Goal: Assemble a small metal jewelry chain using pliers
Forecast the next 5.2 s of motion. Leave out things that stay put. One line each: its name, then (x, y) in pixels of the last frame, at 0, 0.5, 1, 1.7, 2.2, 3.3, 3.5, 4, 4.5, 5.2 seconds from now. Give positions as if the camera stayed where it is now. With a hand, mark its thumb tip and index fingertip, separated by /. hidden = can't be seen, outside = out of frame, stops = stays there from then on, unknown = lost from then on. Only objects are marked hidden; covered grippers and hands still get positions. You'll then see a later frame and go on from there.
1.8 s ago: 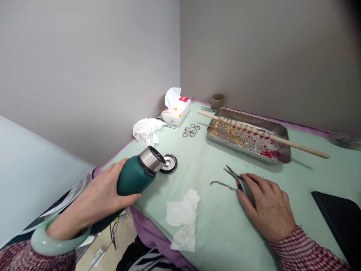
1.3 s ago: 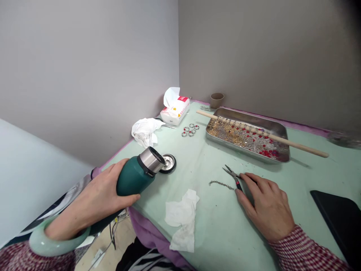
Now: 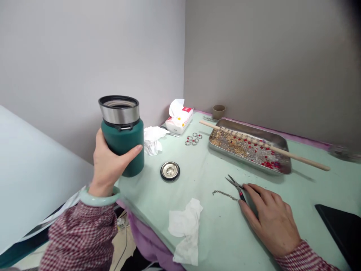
small needle-nose pliers: (241, 191) (241, 191) (248, 194) (254, 196) (252, 192) (244, 199) stops
small metal jewelry chain: (225, 194) (225, 194) (225, 194) (233, 183) (224, 173) (228, 177) stops
right hand: (243, 200)/(244, 186) (246, 199)/(244, 185) (251, 200)/(250, 188) (257, 198)/(251, 189) (255, 192)/(245, 187) (245, 200)/(239, 192) stops

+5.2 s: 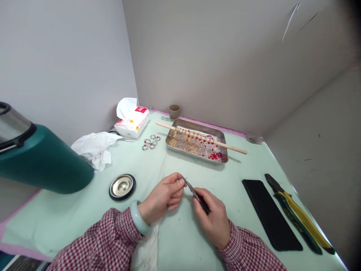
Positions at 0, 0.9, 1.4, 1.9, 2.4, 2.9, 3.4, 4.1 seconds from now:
round black and steel bottle lid: (122, 187) (122, 187) (122, 187) (122, 187) (122, 187) (122, 187) (122, 187) (131, 185)
small needle-nose pliers: (198, 197) (196, 197) (195, 197) (191, 201) (195, 196) stops
small metal jewelry chain: (184, 180) (184, 179) (181, 178) (177, 172) (184, 179) (184, 182) (176, 189) (176, 188)
left hand: (186, 180)/(183, 186) (186, 180)/(184, 186) (185, 179)/(186, 182) (179, 174)/(179, 177) (187, 179)/(185, 184) (184, 184)/(185, 187) (130, 199)/(115, 177) (132, 194)/(123, 167)
right hand: (196, 200)/(191, 192) (194, 198)/(188, 196) (192, 199)/(188, 194) (189, 199)/(183, 198) (192, 199)/(188, 193) (192, 201)/(189, 196) stops

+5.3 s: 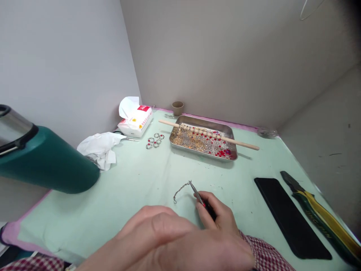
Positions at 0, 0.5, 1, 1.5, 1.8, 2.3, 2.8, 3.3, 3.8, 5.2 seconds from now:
round black and steel bottle lid: hidden hidden (171, 230) (118, 180) stops
small needle-nose pliers: (201, 200) (201, 201) (200, 200) (200, 199) (199, 198) (200, 200) (202, 200) (203, 193) stops
small metal jewelry chain: (180, 189) (181, 189) (185, 186) (181, 189) (181, 189) (180, 189) (182, 186) (190, 177) (189, 173) (188, 174)
right hand: (198, 206)/(195, 199) (200, 205)/(195, 198) (199, 206)/(195, 198) (198, 205)/(195, 198) (198, 206)/(195, 198) (198, 205)/(195, 197) (199, 203)/(194, 197) (200, 197)/(196, 192) stops

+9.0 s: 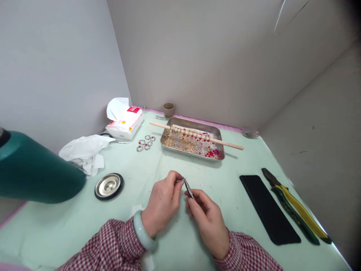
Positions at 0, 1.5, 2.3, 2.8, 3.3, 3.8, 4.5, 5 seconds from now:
small needle-nose pliers: (192, 196) (198, 194) (200, 194) (196, 194) (201, 193) (198, 194) (195, 196) (194, 194)
left hand: (181, 182)/(183, 183) (182, 178)/(183, 182) (180, 183)/(180, 188) (178, 183)/(178, 187) (187, 178)/(185, 182) (189, 178)/(183, 183) (186, 175)/(182, 181) (184, 174)/(181, 180)
right hand: (190, 199)/(186, 197) (196, 197)/(192, 192) (202, 196)/(195, 191) (198, 196)/(193, 191) (199, 194)/(195, 189) (197, 198)/(192, 190) (194, 198)/(189, 191) (193, 198)/(190, 191)

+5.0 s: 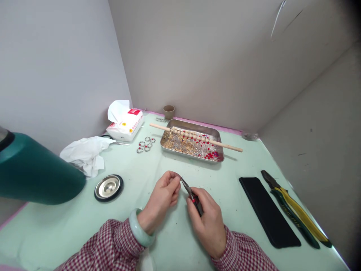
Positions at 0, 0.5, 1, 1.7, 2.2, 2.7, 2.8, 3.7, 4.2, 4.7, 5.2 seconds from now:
left hand: (182, 176)/(179, 182) (184, 176)/(180, 183) (182, 180)/(179, 185) (182, 177)/(182, 179) (184, 178)/(183, 182) (184, 181)/(179, 185) (183, 180)/(179, 186) (185, 179)/(181, 184) (184, 182)/(182, 186) (185, 181)/(182, 187) (182, 185)/(183, 191)

